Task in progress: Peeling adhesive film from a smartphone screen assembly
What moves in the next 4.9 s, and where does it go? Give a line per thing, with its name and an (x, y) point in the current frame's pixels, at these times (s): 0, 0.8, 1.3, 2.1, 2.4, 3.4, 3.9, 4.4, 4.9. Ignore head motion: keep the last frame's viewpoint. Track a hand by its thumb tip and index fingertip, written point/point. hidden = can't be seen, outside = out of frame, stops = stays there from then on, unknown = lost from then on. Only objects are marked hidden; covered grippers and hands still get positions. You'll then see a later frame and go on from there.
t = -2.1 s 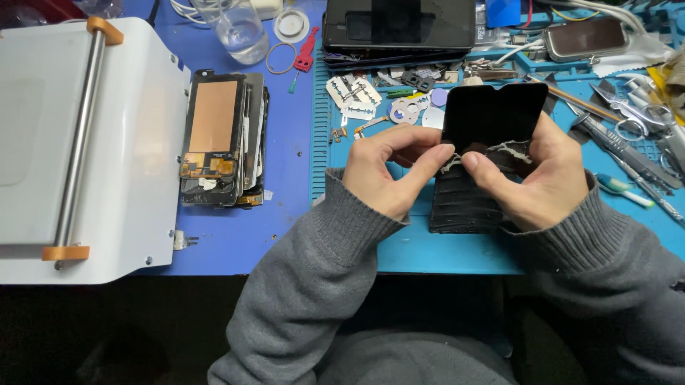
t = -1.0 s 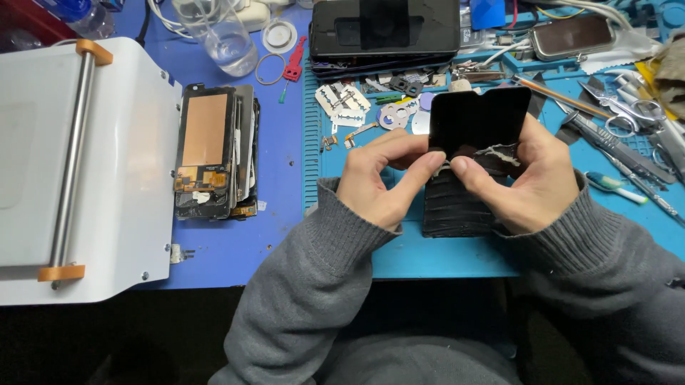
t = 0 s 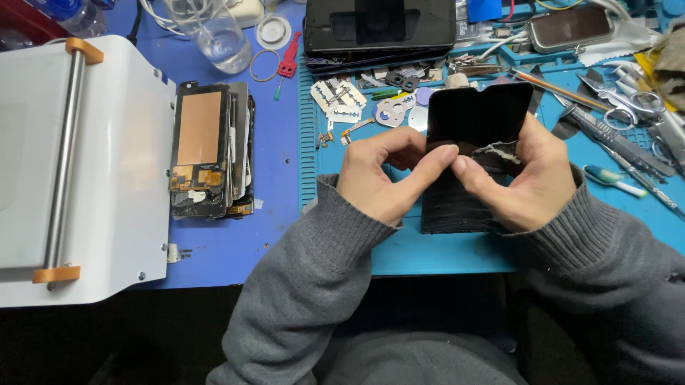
left hand: (450, 152)/(434, 170) (439, 160)/(436, 163) (436, 146)/(429, 165) (446, 150)/(436, 161) (444, 159)/(443, 156) (442, 162)/(439, 165) (443, 163)/(441, 164) (443, 163)/(445, 159) (442, 165)/(439, 166)
right hand: (457, 160)/(468, 118) (462, 160)/(471, 117) (465, 160)/(475, 115) (461, 163)/(473, 108) (490, 150)/(475, 125) (483, 154)/(468, 121) (478, 146)/(469, 119) (482, 140)/(478, 130) (492, 152)/(481, 125)

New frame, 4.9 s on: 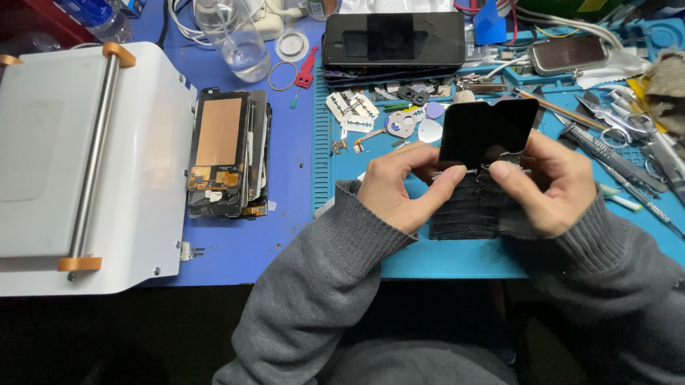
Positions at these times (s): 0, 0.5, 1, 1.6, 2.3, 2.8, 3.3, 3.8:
left hand: (459, 171)/(454, 174) (460, 172)/(456, 175) (463, 173)/(459, 178) (463, 172)/(454, 179) (462, 172)/(450, 183) (462, 172)/(448, 186) (462, 175)/(458, 176) (461, 173)/(460, 172)
right hand: (502, 163)/(492, 137) (506, 162)/(509, 157) (515, 159)/(514, 161) (514, 157)/(516, 174) (531, 157)/(518, 155) (524, 160)/(520, 160) (516, 159)/(519, 164) (506, 154)/(509, 175)

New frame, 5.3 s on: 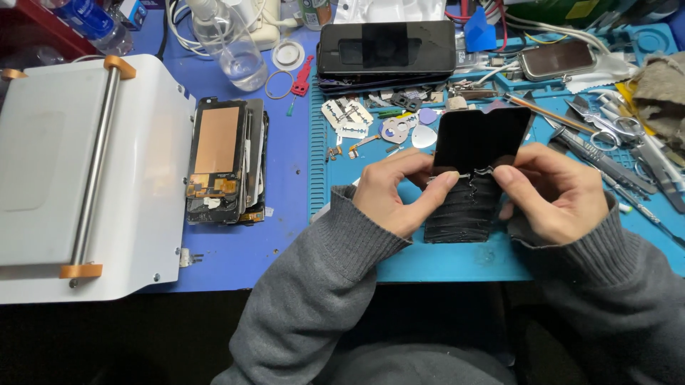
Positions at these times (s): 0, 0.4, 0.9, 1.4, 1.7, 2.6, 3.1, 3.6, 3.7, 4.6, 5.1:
right hand: (501, 173)/(500, 175) (502, 155)/(503, 168) (521, 170)/(508, 154) (532, 172)/(512, 167) (503, 158)/(506, 166) (509, 170)/(510, 182) (537, 185)/(527, 184) (558, 196)/(511, 186) (543, 196)/(512, 182) (508, 190)/(518, 184) (554, 179)/(547, 152)

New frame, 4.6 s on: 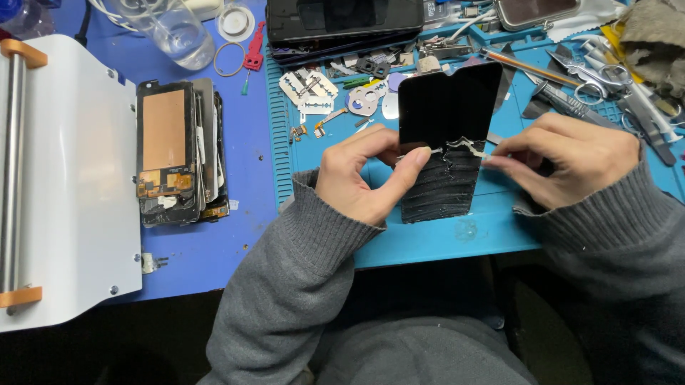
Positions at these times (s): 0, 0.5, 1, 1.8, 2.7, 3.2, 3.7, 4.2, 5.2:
right hand: (485, 156)/(494, 149) (533, 141)/(525, 110) (462, 135)/(446, 100) (465, 148)/(449, 108) (462, 131)/(454, 132) (470, 146)/(453, 126) (462, 156)/(450, 131) (470, 151)/(466, 145) (470, 138)/(481, 150)

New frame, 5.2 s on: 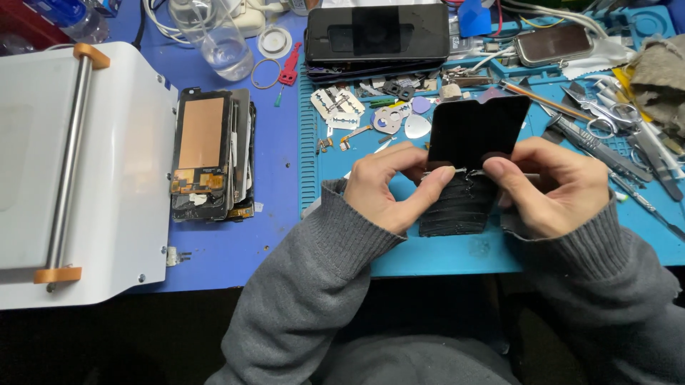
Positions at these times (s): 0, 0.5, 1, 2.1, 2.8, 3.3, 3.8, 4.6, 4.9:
right hand: (490, 162)/(499, 174) (495, 159)/(502, 176) (500, 164)/(502, 171) (508, 174)/(510, 180) (526, 186)/(521, 179) (498, 198)/(519, 186) (509, 196)/(528, 191) (630, 154)/(610, 144) (596, 162)/(635, 163)

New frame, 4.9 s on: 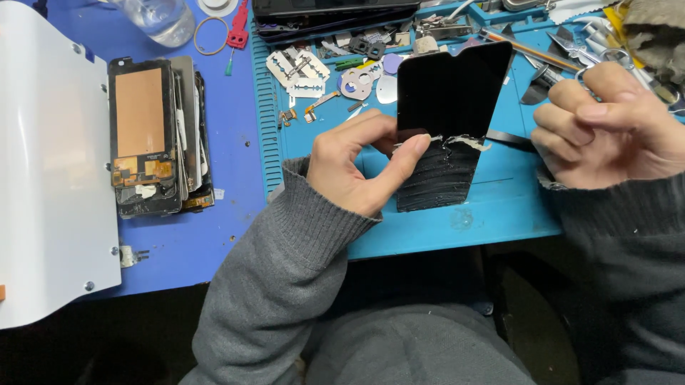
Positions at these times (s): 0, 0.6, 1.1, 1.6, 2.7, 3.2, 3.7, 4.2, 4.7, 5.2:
black notched smartphone screen: (444, 129) (443, 129) (446, 132) (447, 130) (446, 132) (404, 122) (397, 126) (401, 129) (405, 131) (414, 136)
flat metal pry tool: (513, 140) (513, 140) (513, 140) (513, 140) (513, 140) (513, 140) (513, 140) (513, 140) (499, 146) (596, 71)
left hand: (422, 142)/(404, 154) (420, 141)/(401, 153) (424, 144)/(406, 155) (424, 143)/(406, 155) (420, 138)/(409, 151) (382, 129)/(381, 139) (373, 131)/(368, 146) (380, 135)/(372, 152) (383, 138)/(372, 157) (388, 141)/(381, 160)
right hand: (586, 115)/(630, 112) (569, 96)/(572, 80) (503, 138)/(492, 120) (571, 99)/(563, 88) (522, 131)/(514, 161) (495, 142)/(494, 120) (483, 145)/(482, 140) (499, 107)/(476, 92) (514, 146)/(521, 114) (600, 83)/(613, 72)

